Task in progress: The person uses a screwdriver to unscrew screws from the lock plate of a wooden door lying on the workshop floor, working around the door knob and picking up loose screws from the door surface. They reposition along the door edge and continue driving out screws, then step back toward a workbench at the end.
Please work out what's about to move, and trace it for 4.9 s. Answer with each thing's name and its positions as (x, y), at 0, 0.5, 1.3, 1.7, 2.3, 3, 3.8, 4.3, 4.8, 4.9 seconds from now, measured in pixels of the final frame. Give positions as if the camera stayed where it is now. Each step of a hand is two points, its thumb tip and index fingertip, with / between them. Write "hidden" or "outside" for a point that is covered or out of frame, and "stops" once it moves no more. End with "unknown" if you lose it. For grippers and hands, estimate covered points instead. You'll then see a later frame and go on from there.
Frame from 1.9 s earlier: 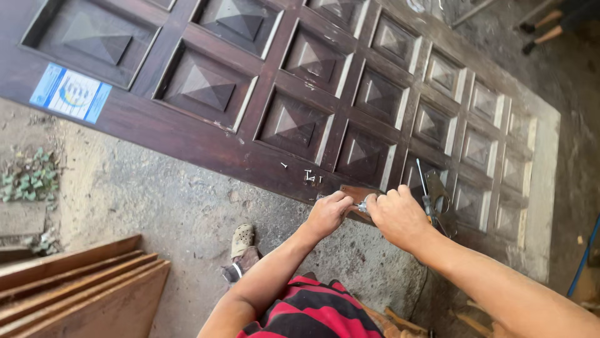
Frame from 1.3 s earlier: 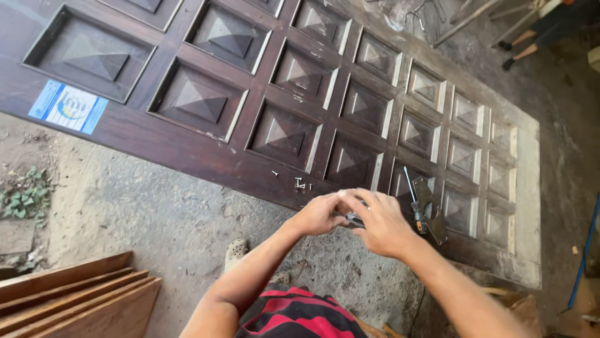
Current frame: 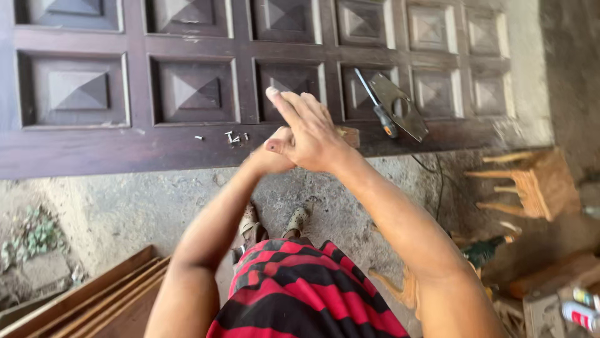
screwdriver with black and clear handle: hidden hidden (285, 152) (284, 144) (306, 152) (295, 164) (275, 158) (267, 153) (259, 158) (258, 154)
small silver screw: hidden hidden hidden hidden (259, 139) (253, 145) (237, 156) hidden hidden hidden
left hand: (313, 149)/(319, 128) (312, 144)/(311, 128) (255, 154)/(257, 146) (243, 152)/(250, 136) (241, 147)/(245, 135) (254, 155)/(251, 141) (244, 176)/(244, 171) (259, 160)/(259, 156) (237, 154)/(240, 151) (236, 153)/(238, 150)
right hand: (256, 150)/(261, 89) (249, 144)/(255, 87) (295, 158)/(287, 143) (287, 150)/(297, 149) (313, 161)/(318, 145) (302, 173)/(307, 159) (281, 163)/(291, 160) (277, 154)/(281, 144) (264, 165)/(278, 154) (273, 163)/(280, 149)

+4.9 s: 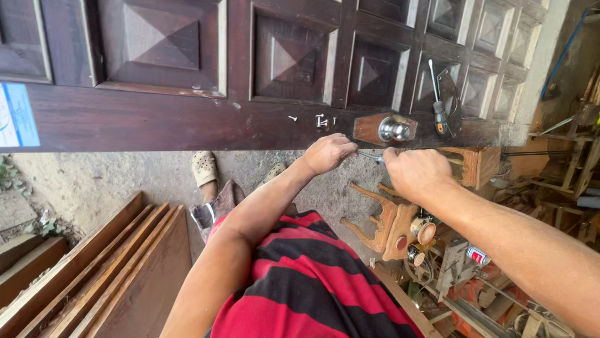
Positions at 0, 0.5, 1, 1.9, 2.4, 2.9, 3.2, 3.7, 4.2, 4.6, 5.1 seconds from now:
screwdriver with black and clear handle: (379, 160) (388, 159) (387, 165) (390, 169) (387, 164) (394, 175) (390, 177) (387, 179) (387, 173) (382, 169) (391, 169)
left hand: (358, 154)/(358, 151) (364, 156)/(357, 150) (372, 164)/(381, 148) (378, 170)/(393, 159) (373, 172)/(392, 151) (337, 152)/(344, 141) (341, 157)/(343, 141) (341, 157)/(341, 142) (343, 154)/(340, 143) (351, 159)/(356, 142) (359, 160)/(362, 152)
right hand: (395, 172)/(396, 157) (403, 169)/(401, 159) (396, 174)/(400, 166) (393, 176)/(402, 178) (397, 170)/(393, 154) (400, 187)/(404, 169) (392, 190)/(398, 172) (391, 189)/(396, 175) (391, 181)/(390, 185) (393, 181)/(397, 164) (413, 185)/(410, 170)

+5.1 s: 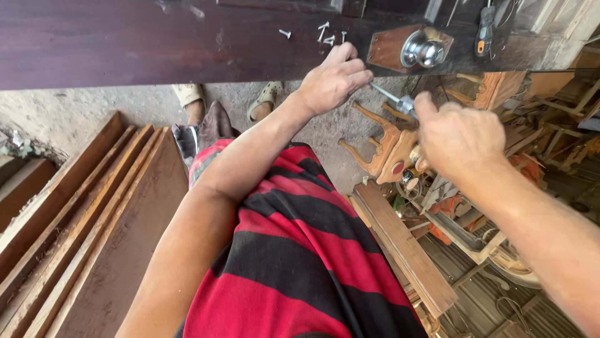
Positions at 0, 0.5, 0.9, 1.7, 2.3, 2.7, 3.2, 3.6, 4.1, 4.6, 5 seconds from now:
screwdriver with black and clear handle: (403, 103) (405, 104) (418, 119) (421, 111) (408, 100) (408, 89) (412, 89) (411, 89) (402, 96) (391, 167) (407, 175)
small silver screw: hidden hidden (348, 68) (349, 62) (349, 65) hidden hidden hidden hidden (370, 111) (414, 145)
left hand: (363, 88)/(368, 78) (368, 85)/(367, 79) (403, 133)/(431, 110) (434, 119)/(447, 98) (428, 109)/(449, 74) (339, 67)/(353, 46) (339, 68)/(349, 51) (341, 70)/(349, 53) (337, 71)/(350, 55) (362, 117)/(368, 101) (409, 151)/(411, 143)
right hand: (427, 127)/(427, 106) (423, 130)/(426, 111) (419, 137)/(489, 69) (421, 128)/(490, 55) (420, 98)/(467, 55) (434, 107)/(431, 86) (419, 100)/(431, 81) (418, 93)/(415, 85) (412, 107)/(414, 77) (388, 176)/(395, 158) (389, 178)/(393, 161)

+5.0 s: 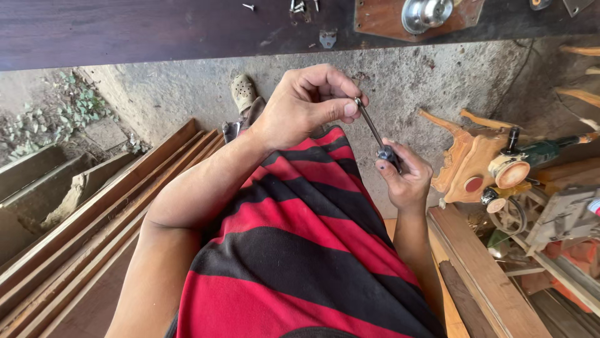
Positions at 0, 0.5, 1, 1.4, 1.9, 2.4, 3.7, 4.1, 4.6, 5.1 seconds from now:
screwdriver with black and clear handle: (383, 149) (387, 150) (390, 111) (369, 113) (366, 105) (362, 64) (383, 69) (381, 69) (381, 53) (384, 63)
small silver screw: (358, 100) (330, 109) (349, 43) (328, 44) (321, 36) (297, 15) (319, 28) (309, 21) (292, 6) (302, 15)
left hand: (352, 107)/(354, 97) (320, 94)/(322, 96) (329, 45)/(332, 33) (331, 71)/(327, 77) (341, 65)/(345, 75) (340, 48)/(346, 58) (347, 51)/(354, 59) (349, 52)/(357, 59) (354, 53)/(362, 57) (354, 52)/(366, 53)
right hand: (379, 161)/(386, 142) (392, 159)/(394, 147) (394, 128)/(403, 109) (373, 130)/(383, 111) (363, 118)/(377, 101) (345, 64)/(360, 60) (375, 73)/(401, 70) (361, 59)/(376, 77) (341, 29)/(360, 9) (373, 55)/(372, 25)

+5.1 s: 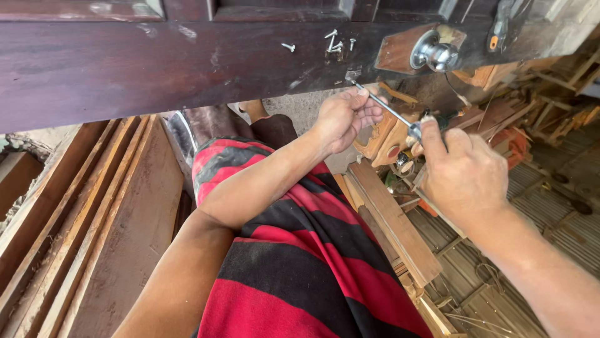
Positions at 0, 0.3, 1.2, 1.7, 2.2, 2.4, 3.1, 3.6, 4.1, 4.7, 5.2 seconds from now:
screwdriver with black and clear handle: (413, 128) (416, 124) (415, 125) (425, 137) (416, 140) (417, 132) (419, 122) (418, 123) (420, 126) (422, 128) (416, 132)
left hand: (364, 91)/(376, 95) (363, 88)/(376, 94) (371, 84)/(385, 94) (402, 151)/(424, 125) (420, 142)/(430, 129) (410, 147)/(431, 118) (395, 124)/(411, 108) (395, 124)/(407, 113) (396, 120)/(404, 112) (397, 124)/(409, 108) (390, 124)/(400, 113)
right hand: (432, 146)/(428, 116) (428, 138)/(436, 134) (429, 156)/(434, 130) (441, 150)/(480, 105) (447, 144)/(504, 93) (432, 131)/(447, 112) (436, 142)/(440, 117) (446, 149)/(443, 125) (446, 152)/(433, 148) (434, 143)/(434, 133) (428, 152)/(431, 145)

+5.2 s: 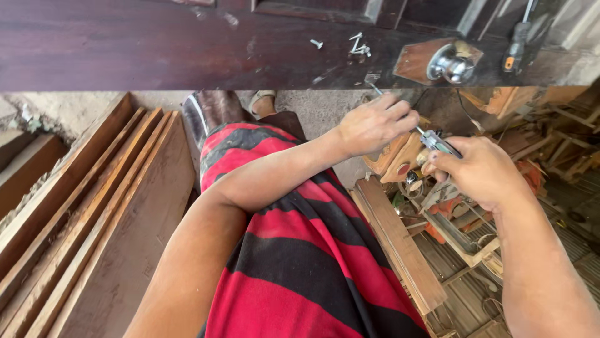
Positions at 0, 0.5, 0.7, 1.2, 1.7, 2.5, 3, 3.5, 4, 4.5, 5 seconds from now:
screwdriver with black and clear handle: (426, 136) (435, 129) (432, 127) (432, 130) (429, 123) (434, 109) (437, 104) (439, 105) (433, 111) (438, 103) (445, 102)
left hand: (400, 128)/(411, 117) (403, 120)/(411, 112) (401, 118)/(410, 111) (393, 109)/(400, 99) (379, 85)/(376, 79) (384, 83)/(384, 74) (403, 103)/(421, 86) (422, 107)/(423, 104) (411, 107)/(419, 101) (413, 99)/(424, 93) (417, 98)/(425, 92)
right hand: (436, 157)/(439, 151) (448, 143)/(452, 143) (442, 148)/(446, 132) (447, 144)/(452, 141) (452, 123)/(460, 112) (453, 107)/(459, 91) (456, 103)/(452, 90) (454, 112)/(449, 110) (444, 124)/(452, 112) (451, 120)/(455, 108) (454, 119)/(466, 106)

